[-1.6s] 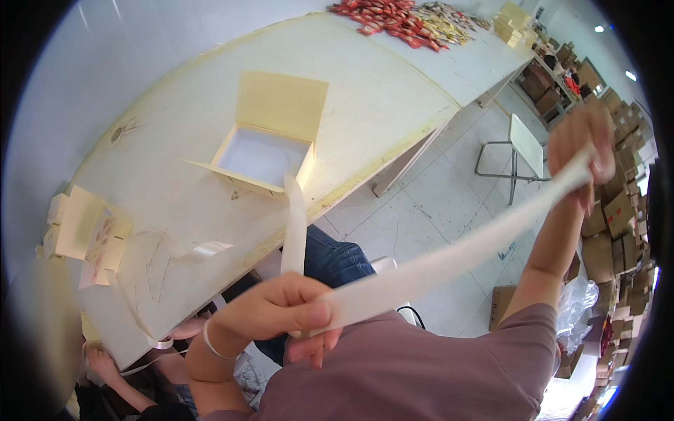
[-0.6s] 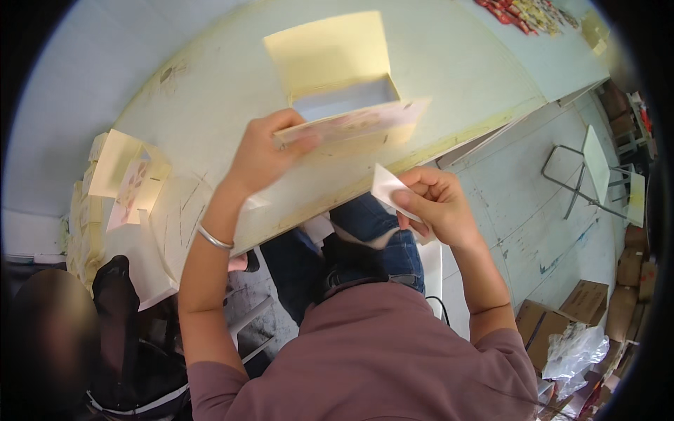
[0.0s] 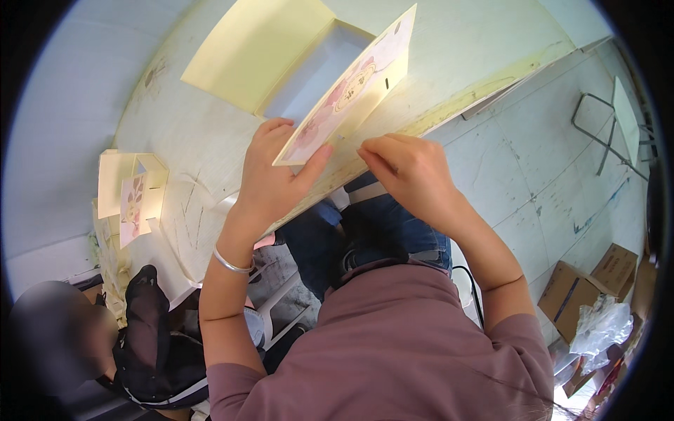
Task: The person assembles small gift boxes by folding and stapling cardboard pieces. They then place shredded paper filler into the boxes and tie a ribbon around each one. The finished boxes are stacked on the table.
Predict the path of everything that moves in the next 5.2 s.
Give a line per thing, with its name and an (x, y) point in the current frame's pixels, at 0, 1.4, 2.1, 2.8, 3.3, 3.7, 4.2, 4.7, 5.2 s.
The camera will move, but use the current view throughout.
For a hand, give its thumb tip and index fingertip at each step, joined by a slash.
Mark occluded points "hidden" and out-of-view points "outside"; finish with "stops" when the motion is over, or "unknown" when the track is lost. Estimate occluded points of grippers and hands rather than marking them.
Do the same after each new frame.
pale yellow gift box with floral lid: (324, 84) (289, 89) (327, 86) (334, 91) (335, 88) (333, 85) (324, 83) (286, 87) (286, 87)
cream satin ribbon: (366, 193) (273, 73) (346, 168) (335, 144) (344, 145) (348, 133) (344, 145) (422, 131) (380, 101)
left hand: (328, 151)/(322, 134) outside (345, 100)/(352, 82) (351, 96)/(348, 96) (353, 101)/(348, 98) (359, 88)/(359, 80) (348, 66)/(354, 59) (261, 39)/(288, 44) (368, 203)/(381, 197)
right hand: (366, 154)/(374, 157) (409, 59)/(413, 17) (380, 119)/(381, 95) (401, 117)/(393, 98) (395, 107)/(389, 95) (389, 90)/(387, 83) (375, 70)/(385, 72) (505, 212)/(503, 218) (437, 148)/(402, 139)

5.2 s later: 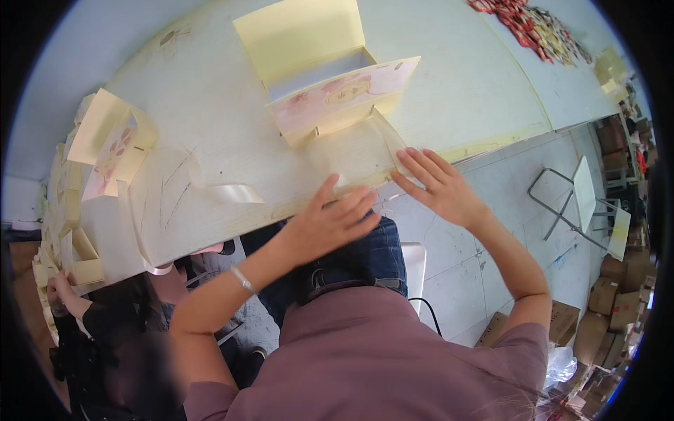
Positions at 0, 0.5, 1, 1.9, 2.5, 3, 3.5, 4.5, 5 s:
pale yellow gift box with floral lid: (329, 93) (329, 93) (329, 93) (329, 93) (308, 96) (292, 91) (321, 131) stops
cream satin ribbon: (388, 137) (292, 226) (322, 17) outside outside hidden outside (368, 36) (277, 47)
left hand: (359, 220)/(373, 217) (284, 150)/(304, 148) unknown
right hand: (423, 186)/(399, 172) (393, 181)/(376, 167) outside unknown

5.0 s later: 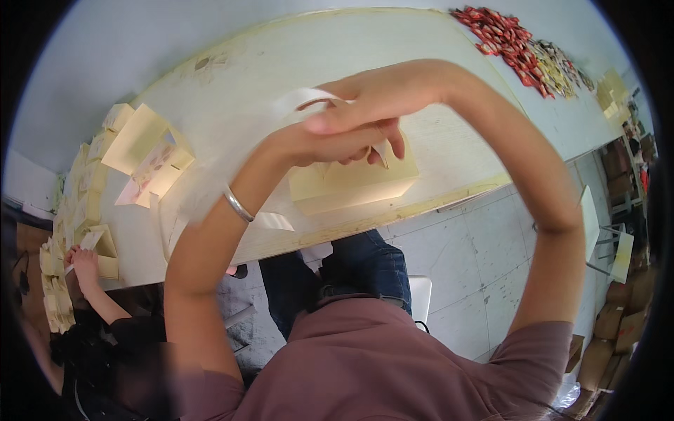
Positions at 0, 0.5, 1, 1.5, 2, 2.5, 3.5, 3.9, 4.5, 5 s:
pale yellow gift box with floral lid: (353, 177) (356, 166) (363, 161) stops
cream satin ribbon: (321, 103) (357, 148) (347, 161) (363, 142) (362, 147) (362, 150) (357, 145) (326, 180) (339, 159) (346, 153)
left hand: (400, 128)/(393, 150) (377, 150)/(386, 138) (344, 138)/(333, 135) (350, 151)/(349, 144) (347, 153)/(346, 150) (348, 157)/(347, 153) (341, 156)/(342, 142) (338, 156)/(331, 149) (316, 150)/(316, 133) (334, 150)/(327, 171)
right hand: (324, 135)/(334, 142) (409, 109)/(394, 103) (362, 144)/(347, 146) (403, 72)/(408, 88) (416, 109)/(414, 101) (403, 134)/(401, 127) (403, 115)/(407, 130) (361, 154)/(377, 160) (358, 154)/(376, 164) (363, 150)/(375, 166)

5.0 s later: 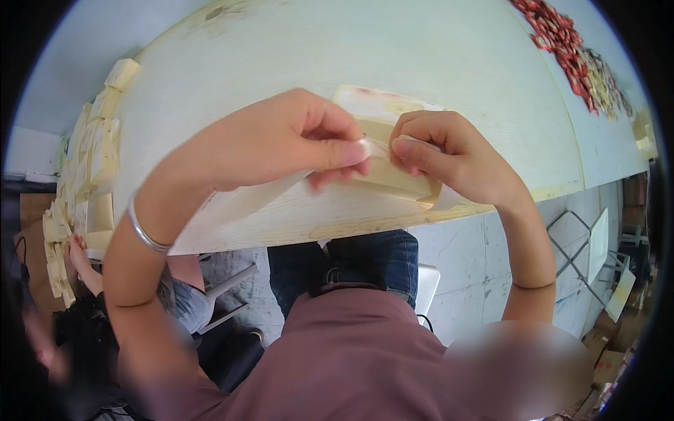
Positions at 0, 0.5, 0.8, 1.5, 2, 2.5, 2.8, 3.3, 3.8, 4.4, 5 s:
cream satin ribbon: (375, 149) (414, 137) (425, 156) (422, 138) (408, 137) (413, 147) (410, 141) (401, 142) (402, 136) (404, 144) (405, 158)
left hand: (361, 148)/(349, 171) (384, 137)/(393, 154) (392, 151)/(406, 161) (413, 149)/(410, 103) (409, 124)/(411, 115) (392, 128)/(410, 119) (393, 122)/(412, 113) (403, 134)/(403, 132) (397, 145)/(409, 124) (398, 139)/(403, 123) (391, 128)/(404, 125)
right hand: (398, 147)/(409, 167) (431, 136)/(419, 152) (433, 112)/(415, 125) (442, 82)/(441, 108) (444, 162)/(426, 153) (444, 180)/(430, 175) (433, 178)/(427, 172) (418, 181)/(412, 159) (415, 182)/(413, 158) (418, 128)/(418, 128) (417, 135)/(415, 134)

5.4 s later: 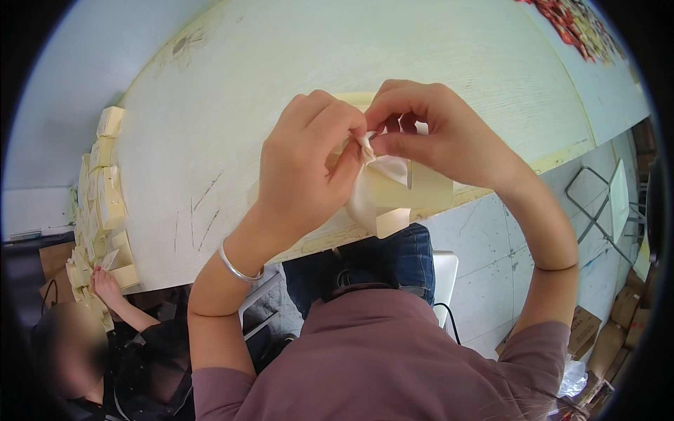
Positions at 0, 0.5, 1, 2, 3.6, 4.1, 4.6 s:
pale yellow gift box with floral lid: (390, 168) (390, 168) (361, 165) (376, 173) (351, 170) (356, 150) (376, 152)
cream satin ribbon: (369, 156) (365, 170) (355, 157) (377, 149) (340, 151) (369, 149) (381, 148)
left hand: (352, 143)/(355, 136) (363, 168)/(356, 158) (316, 160)/(316, 156) (347, 170)/(348, 157) (316, 151)/(323, 141) (348, 140)/(342, 143) (361, 131)/(355, 128)
right hand: (378, 144)/(370, 135) (374, 150)/(375, 148) (400, 156)/(406, 146) (407, 145)/(389, 129) (393, 154)/(388, 143) (386, 164)/(401, 180) (406, 152)/(423, 154)

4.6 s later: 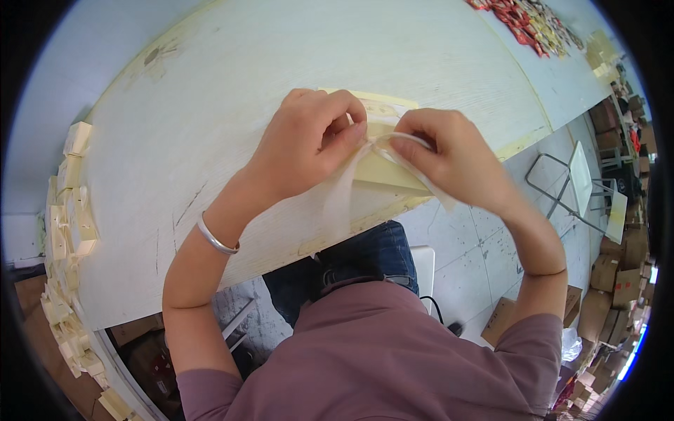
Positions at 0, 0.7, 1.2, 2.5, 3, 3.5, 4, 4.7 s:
pale yellow gift box with floral lid: (374, 147) (373, 144) (370, 137) (307, 40) hidden (76, 299) (110, 249) (107, 268)
cream satin ribbon: (376, 144) (380, 157) (376, 144) (330, 106) (78, 173) hidden hidden (132, 296)
left hand: (358, 129)/(353, 127) (359, 125)/(353, 129) (339, 134)/(334, 126) (272, 112)/(264, 91) (111, 204)/(98, 188) (148, 314)/(136, 308) (123, 269)/(107, 253) (111, 282)/(97, 274)
right hand: (399, 146)/(411, 148) (402, 166)/(398, 159) (425, 148)/(410, 137) (418, 8)/(419, 0) (157, 156)/(120, 151) (92, 230)/(109, 184) (166, 189)/(151, 159) (162, 93)/(183, 71)

